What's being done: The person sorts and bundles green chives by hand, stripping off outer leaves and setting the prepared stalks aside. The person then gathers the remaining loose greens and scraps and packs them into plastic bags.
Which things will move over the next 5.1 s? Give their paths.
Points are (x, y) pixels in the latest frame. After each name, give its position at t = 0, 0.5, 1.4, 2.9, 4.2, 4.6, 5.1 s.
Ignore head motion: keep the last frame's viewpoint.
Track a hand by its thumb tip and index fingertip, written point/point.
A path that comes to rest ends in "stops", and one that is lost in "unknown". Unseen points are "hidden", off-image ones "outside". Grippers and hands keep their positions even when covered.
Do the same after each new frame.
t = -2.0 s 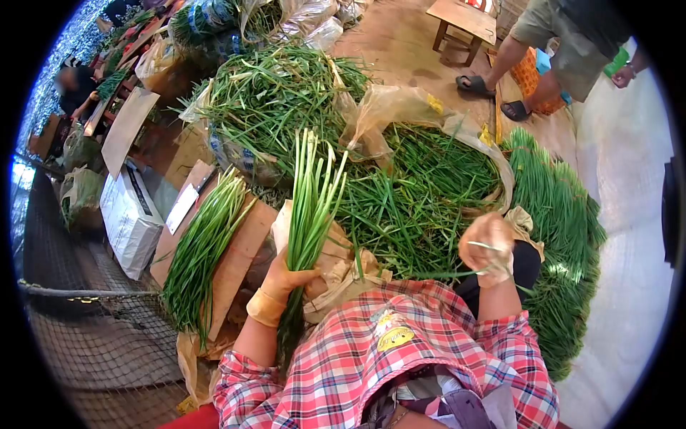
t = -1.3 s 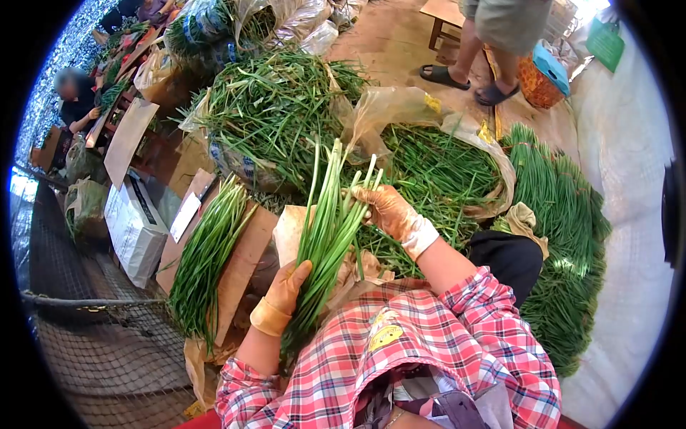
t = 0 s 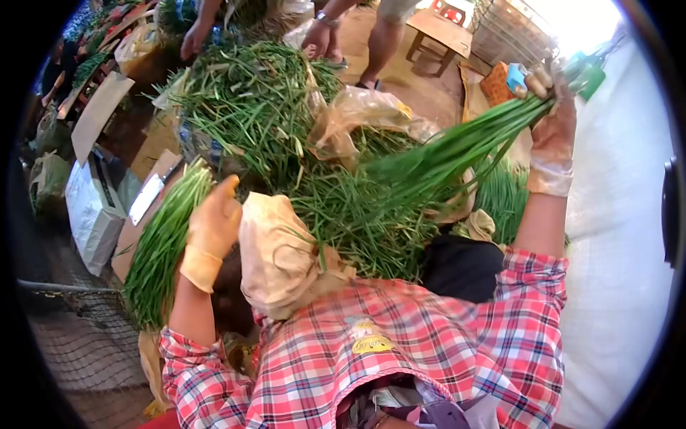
bunch of green chives: (472, 145) (373, 69) (143, 216) (144, 220) (143, 211) (166, 212) hidden
left hand: (240, 207)/(235, 181) (415, 91)/outside (141, 224)/(137, 197) (148, 222)/(139, 210) (148, 221)/(139, 209) (162, 231)/(151, 204) (180, 198)/(167, 165)
right hand: (548, 64)/(529, 48) outside (176, 203)/(177, 204) (177, 216)/(169, 220) (145, 187)/(149, 193) (301, 168)/(303, 157) (375, 188)/(382, 173)

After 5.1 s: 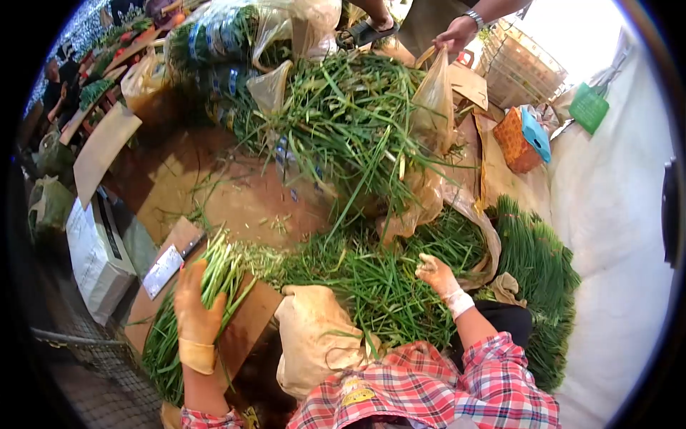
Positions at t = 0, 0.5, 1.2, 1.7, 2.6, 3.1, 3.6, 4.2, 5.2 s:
heap of loose chive leaves: (375, 290) (375, 290) (375, 290) (376, 305) (391, 285) (387, 200) (367, 108) (376, 125) (351, 111)
left hand: (219, 298)/(201, 263) (359, 291)/(362, 255) (362, 256)/(346, 240) (311, 239)/(295, 244) (346, 235)/(337, 234) (293, 193)/(282, 175) (317, 87)/(308, 78) (306, 85)/(303, 74) (289, 95)/(289, 90)
right hand: (418, 273)/(421, 255) (428, 303)/(433, 289) (454, 299)/(457, 302) (434, 315)/(429, 327) (420, 283)/(413, 285) (512, 171)/(467, 146) (416, 93)/(414, 100) (418, 156)/(449, 87) (392, 131)/(388, 94)

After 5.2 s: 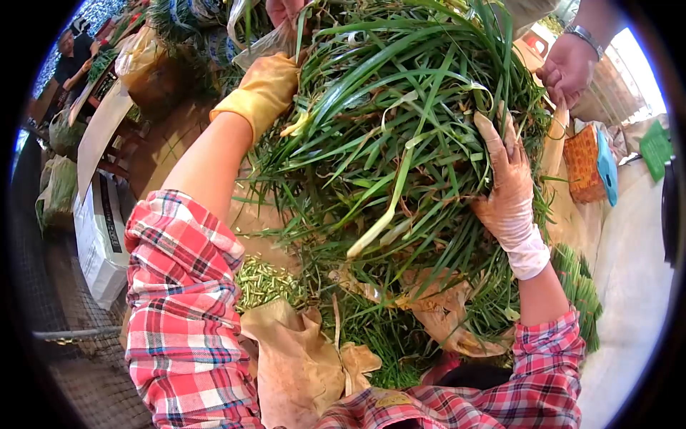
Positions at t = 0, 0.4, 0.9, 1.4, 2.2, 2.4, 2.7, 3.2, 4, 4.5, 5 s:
heap of loose chive leaves: (397, 123) (402, 143) (359, 164) (375, 161) (378, 165) (379, 166) (380, 168) (352, 170) hidden hidden hidden
handful of chive leaf scraps: (381, 332) (381, 332) (381, 332) (381, 332) (381, 332) (381, 332) (381, 332) (381, 332) (388, 337) (360, 327) (331, 323)
large blue-printed sack of greens: (397, 182) (394, 192) (365, 216) (386, 204) (387, 203) (387, 203) (387, 203) (386, 197) (393, 215) stops
left hand: (287, 79)/(290, 68) (275, 121)/(282, 106) (251, 169)/(266, 150) (277, 183)/(280, 167) unknown
right hand: (467, 181)/(481, 115) (493, 125)/(498, 92) (382, 186)/(352, 125) (457, 63)/(456, 51) unknown

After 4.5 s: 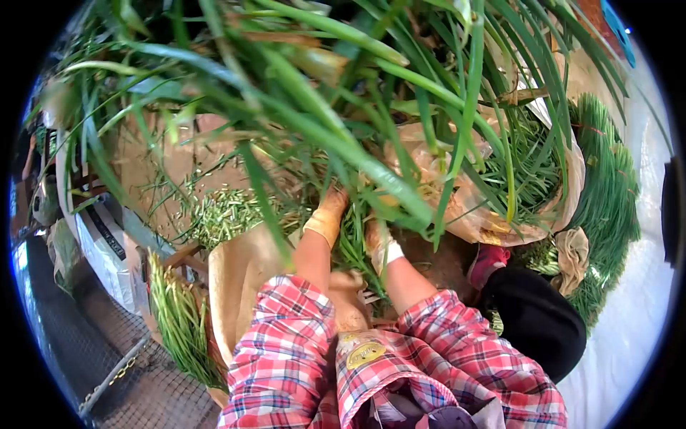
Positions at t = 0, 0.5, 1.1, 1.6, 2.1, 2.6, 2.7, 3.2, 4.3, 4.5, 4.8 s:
handful of chive leaf scraps: (354, 231) (206, 274) hidden outside hidden hidden hidden hidden hidden hidden hidden
handful of chive stem trimmings: (230, 214) (230, 214) (230, 214) (230, 214) (230, 214) (230, 214) (246, 225) (234, 240) hidden hidden outside
large blue-printed sack of greens: (322, 75) (322, 75) (322, 75) outside (389, 8) stops
left hand: (343, 184)/(341, 170) (121, 288)/(135, 222) unknown
right hand: (376, 206)/(367, 201) (191, 314)/(190, 291) unknown

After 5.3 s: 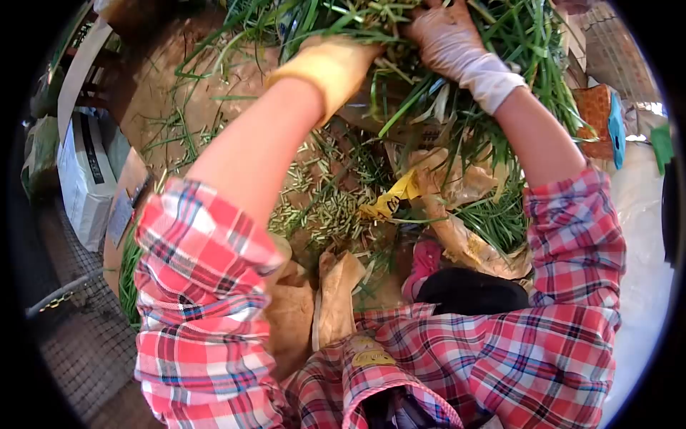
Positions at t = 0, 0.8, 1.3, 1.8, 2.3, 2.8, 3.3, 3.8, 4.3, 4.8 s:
handful of chive stem trimmings: (327, 204) (327, 204) (322, 201) (307, 184) (305, 198) (365, 7) outside outside hidden hidden
large blue-printed sack of greens: (429, 75) (430, 90) (430, 90) (430, 90) (430, 90) (430, 90) (430, 90) (422, 45) (427, 50) (420, 51)
left hand: (345, 71)/(372, 47) (271, 131)/(270, 122) (266, 214)/(236, 217) (288, 194)/(264, 192) (302, 209)/(306, 202) (295, 4)/outside outside (392, 32)/(401, 18) (374, 58)/(383, 49) (331, 88)/(338, 86)
right hand: (427, 35)/(422, 28) (397, 210)/(391, 184) (365, 200)/(383, 189) (298, 139)/(300, 118) (303, 211)/(310, 202) (348, 108)/outside (416, 1)/outside outside (442, 2)/outside (366, 86)/(356, 66)

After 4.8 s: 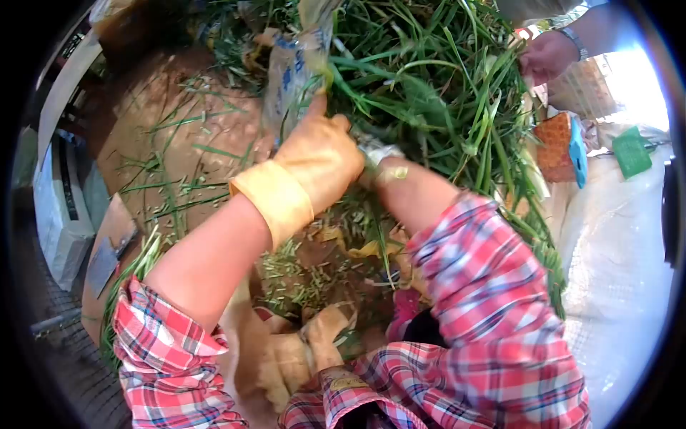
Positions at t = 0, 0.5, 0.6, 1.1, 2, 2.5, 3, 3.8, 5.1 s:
plastic bag with yellow tape: outside outside outside outside (193, 398) outside hidden hidden (263, 191)
large blue-printed sack of greens: (397, 107) (405, 116) (400, 109) (391, 61) stops
left hand: (333, 161)/(339, 159) (383, 159)/(389, 135) (392, 158)/(397, 131) (366, 202)/(368, 173) (206, 397)/(189, 395) outside unknown
right hand: (357, 153)/(346, 131) (520, 172)/(552, 129) (491, 174)/(523, 139) (434, 114)/(447, 98) (487, 314)/(491, 280) (472, 332)/(472, 306) (483, 316)/(475, 296) unknown

